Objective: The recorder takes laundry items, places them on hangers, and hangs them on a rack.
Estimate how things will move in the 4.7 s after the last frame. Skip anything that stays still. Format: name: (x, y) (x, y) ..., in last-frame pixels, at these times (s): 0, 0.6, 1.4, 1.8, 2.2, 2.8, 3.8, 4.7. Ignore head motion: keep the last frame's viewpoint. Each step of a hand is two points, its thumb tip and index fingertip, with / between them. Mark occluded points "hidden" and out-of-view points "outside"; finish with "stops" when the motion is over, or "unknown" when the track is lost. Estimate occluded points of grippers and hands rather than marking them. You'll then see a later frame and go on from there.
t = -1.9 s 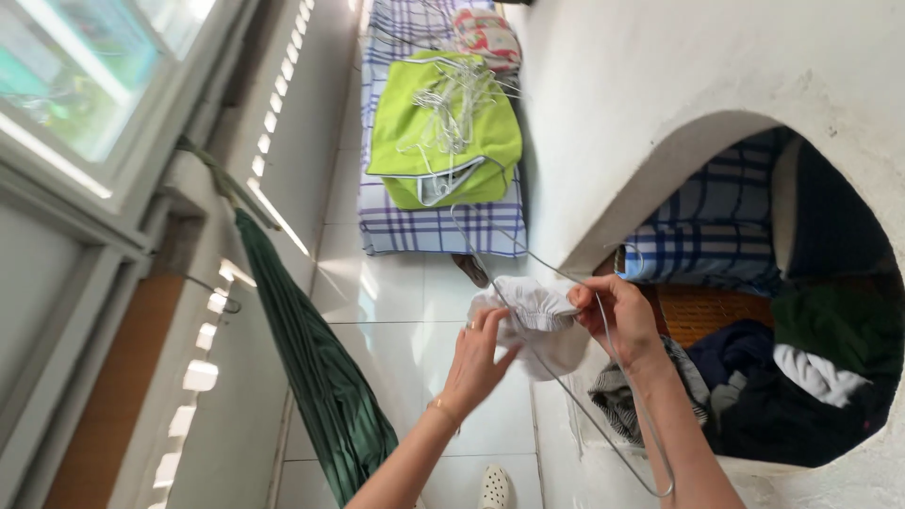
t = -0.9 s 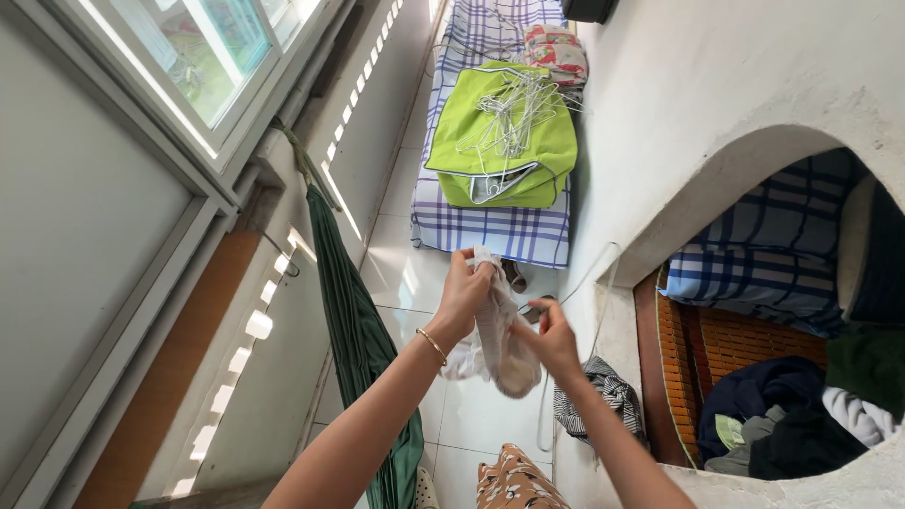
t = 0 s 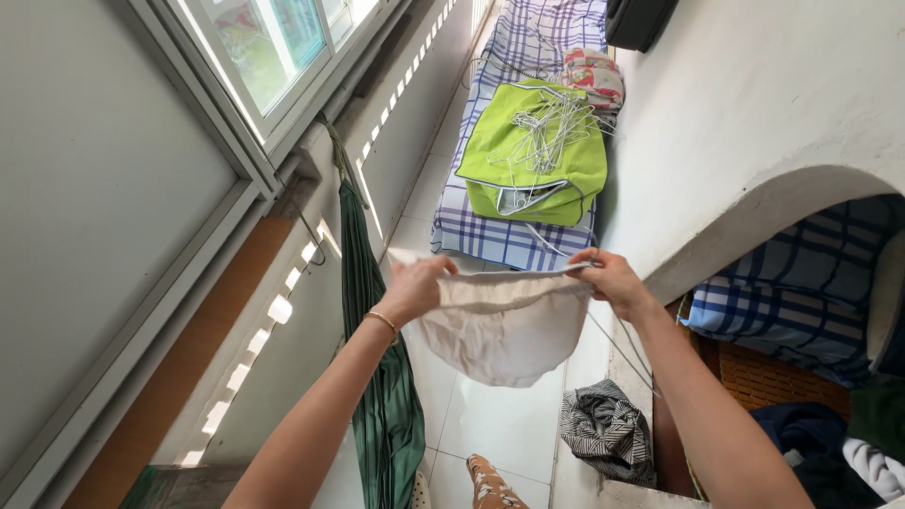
white shorts: (502, 325) (541, 322) (453, 305) (421, 224) (443, 338) (429, 288) (401, 300) (458, 298)
white wire hanger: (594, 304) (567, 257) (609, 257) (649, 110) (611, 168) (564, 243) (482, 250) (503, 232)
left hand: (431, 285)/(449, 269) (505, 242)/(509, 244) (345, 234)/(344, 225) (315, 153)/(331, 164) (349, 352)/(349, 346) (383, 254)/(408, 239) (331, 206)/(356, 193) (360, 249)/(373, 244)
right hand: (568, 270)/(570, 266) (548, 288)/(560, 263) (525, 280)/(506, 274) (539, 128)/(525, 108) (541, 334)/(535, 335) (557, 246)/(547, 257) (478, 228)/(467, 237) (498, 233)/(492, 236)

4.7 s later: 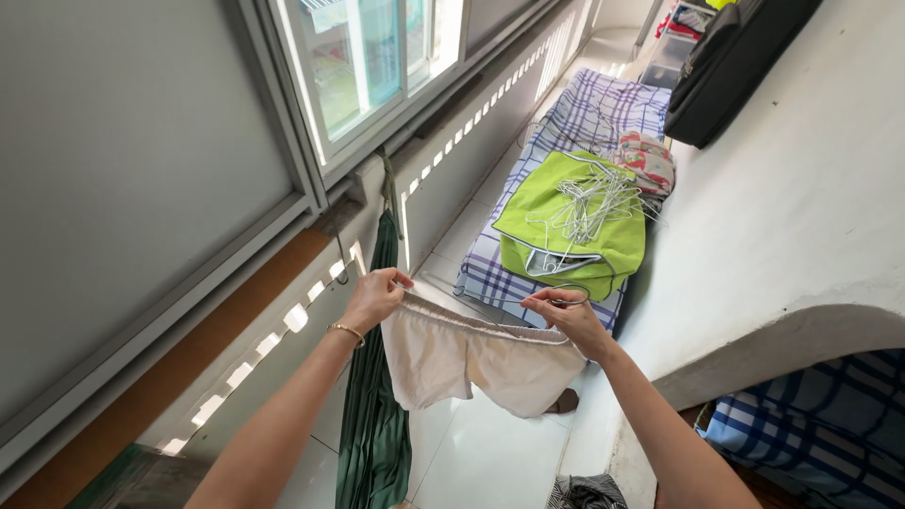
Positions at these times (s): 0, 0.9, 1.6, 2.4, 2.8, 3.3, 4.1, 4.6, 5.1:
white shorts: (478, 356) (487, 273) (522, 278) (518, 280) (540, 261) (528, 239) (484, 186) (485, 150) (497, 191)
white wire hanger: (534, 304) (596, 266) (617, 243) (614, 233) (612, 223) hidden hidden hidden hidden
metal wire hanger with hooked ends: hidden (558, 257) (558, 257) (557, 268) (551, 238) (532, 226) (561, 184) (563, 161) (542, 151)
left hand: (397, 288)/(409, 286) (487, 238)/(501, 241) (537, 249)/(532, 254) (548, 265)/(546, 268) (539, 244)/(540, 248) (531, 231)/(532, 236) (494, 153)/(501, 140) (499, 84)/(505, 66) (452, 95)/(452, 72)
right hand: (529, 304)/(523, 305) (619, 253)/(612, 252) (631, 230)/(630, 233) (619, 222)/(617, 221) (621, 221)/(619, 227) (579, 224)/(579, 217) (593, 149)/(576, 147) (573, 150)/(552, 149) (555, 155)/(543, 171)

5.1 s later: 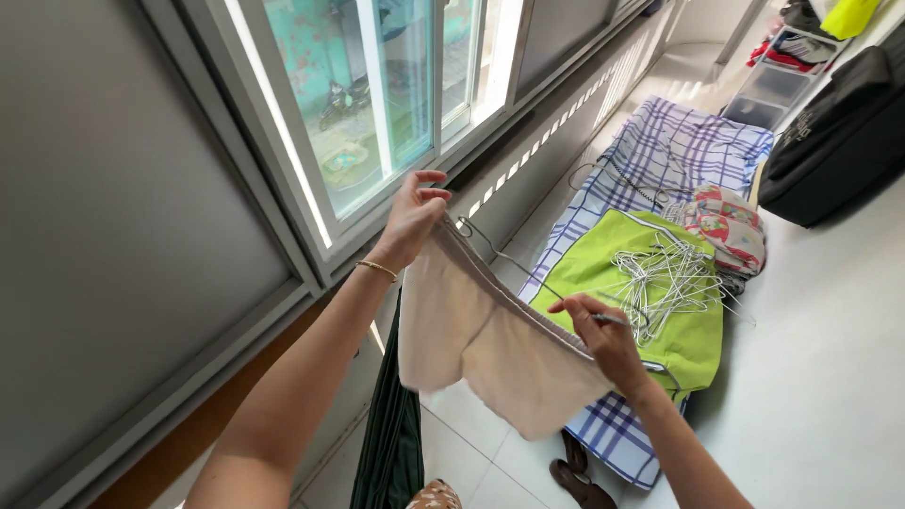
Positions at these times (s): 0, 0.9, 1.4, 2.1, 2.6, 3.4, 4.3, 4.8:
white shorts: (488, 339) (565, 364) (565, 371) (517, 349) (495, 335) (488, 331) outside outside
metal wire hanger with hooked ends: (552, 294) (577, 288) (572, 287) (537, 256) (494, 230) (475, 229) outside hidden
left hand: (440, 205)/(442, 175) (461, 279)/(468, 237) (460, 289)/(472, 254) (451, 276)/(430, 275) (404, 268)/(384, 272) (388, 276)/(368, 281) outside unknown
right hand: (569, 302)/(552, 315) (598, 290)/(589, 299) (585, 285)/(579, 293) (584, 286)/(571, 255) (623, 255)/(622, 242) (627, 230)/(615, 219) (273, 422)/(261, 436) outside

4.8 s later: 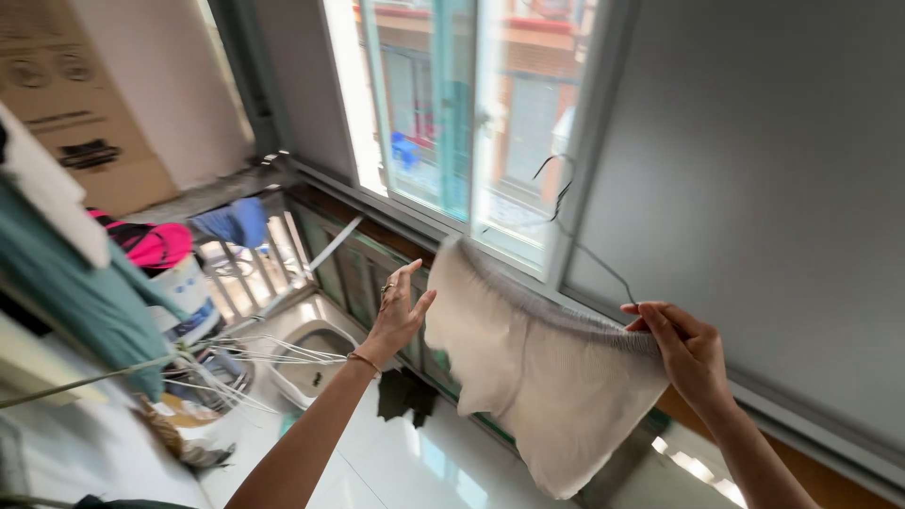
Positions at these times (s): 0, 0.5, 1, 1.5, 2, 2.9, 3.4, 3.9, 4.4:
white shorts: (537, 368) (441, 270) (350, 208) (310, 169) (277, 146) (267, 151) (258, 103) (243, 55) (259, 46)
metal wire hanger with hooked ends: (554, 238) (397, 131) (306, 72) (238, 45) (212, 43) (269, 94) outside outside outside
left hand: (433, 291)/(419, 260) (309, 235)/(292, 212) (232, 132)/(222, 115) (119, 7)/outside outside outside outside (114, 1)/outside (122, 6)/outside
right hand: (647, 311)/(631, 311) (480, 174)/(470, 180) (383, 108)/(378, 115) (316, 68)/(314, 78) (288, 67)/(291, 77) (334, 118)/(341, 123) (247, 9)/(253, 17) outside outside

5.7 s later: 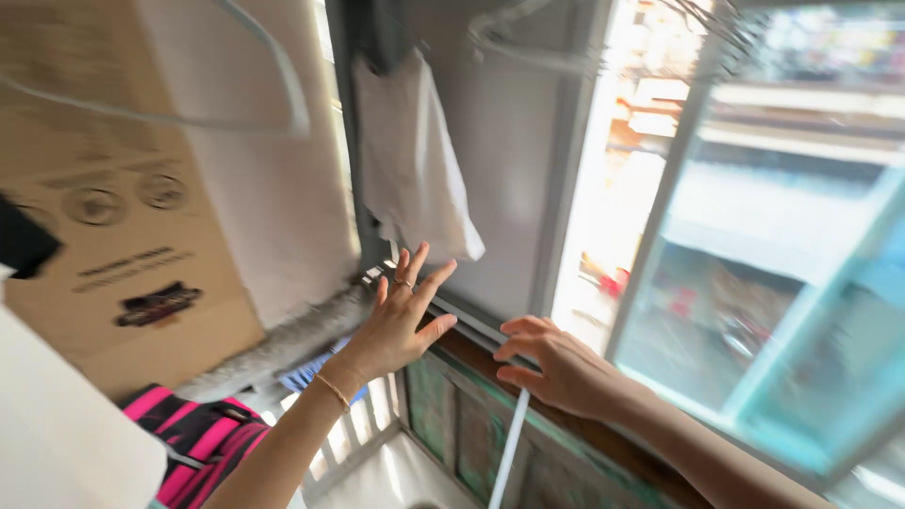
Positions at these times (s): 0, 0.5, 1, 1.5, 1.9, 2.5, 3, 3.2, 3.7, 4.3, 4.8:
left hand: (453, 323)/(451, 265) (589, 435)/(595, 383) outside outside unknown
right hand: (503, 377)/(498, 362) (624, 468)/(625, 455) outside unknown

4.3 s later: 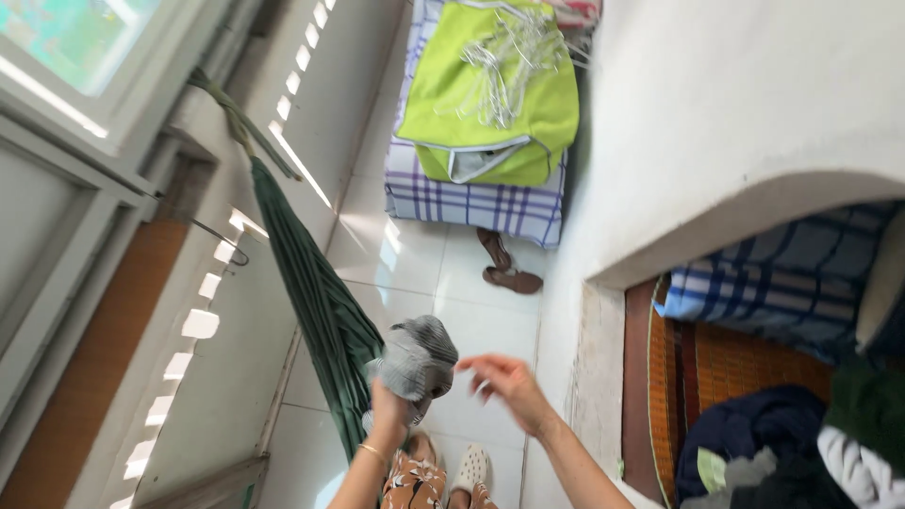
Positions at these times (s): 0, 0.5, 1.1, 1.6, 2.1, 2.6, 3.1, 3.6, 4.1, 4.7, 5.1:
black-and-white striped shorts: (414, 365) (408, 288) (404, 164) (391, 83) (394, 61) (345, 112) (350, 121) (315, 122) (327, 118) (337, 140) (346, 149)
tangled pile of white wire hangers: (506, 64) (506, 64) (506, 64) (506, 64) (506, 64) (506, 64) (506, 64) (506, 64) (506, 64) (473, 65) (466, 68)
left hand: (402, 363)/(412, 352) (314, 252)/(354, 247) (381, 232)/(365, 217) (391, 125)/(373, 118) outside (263, 91)/(261, 97) (273, 97)/(284, 105) (298, 101)/(294, 102) (286, 107)/(282, 108) (311, 137)/(305, 137) (319, 146)/(313, 145)
right hand: (474, 377)/(460, 379) (450, 243)/(441, 253) (426, 93)/(411, 99) outside (436, 48)/(447, 40) (429, 91)/(425, 87) (442, 115)/(438, 106) (484, 153)/(486, 154) (474, 139)/(480, 137) (442, 105)/(474, 96) (439, 123)/(457, 106)

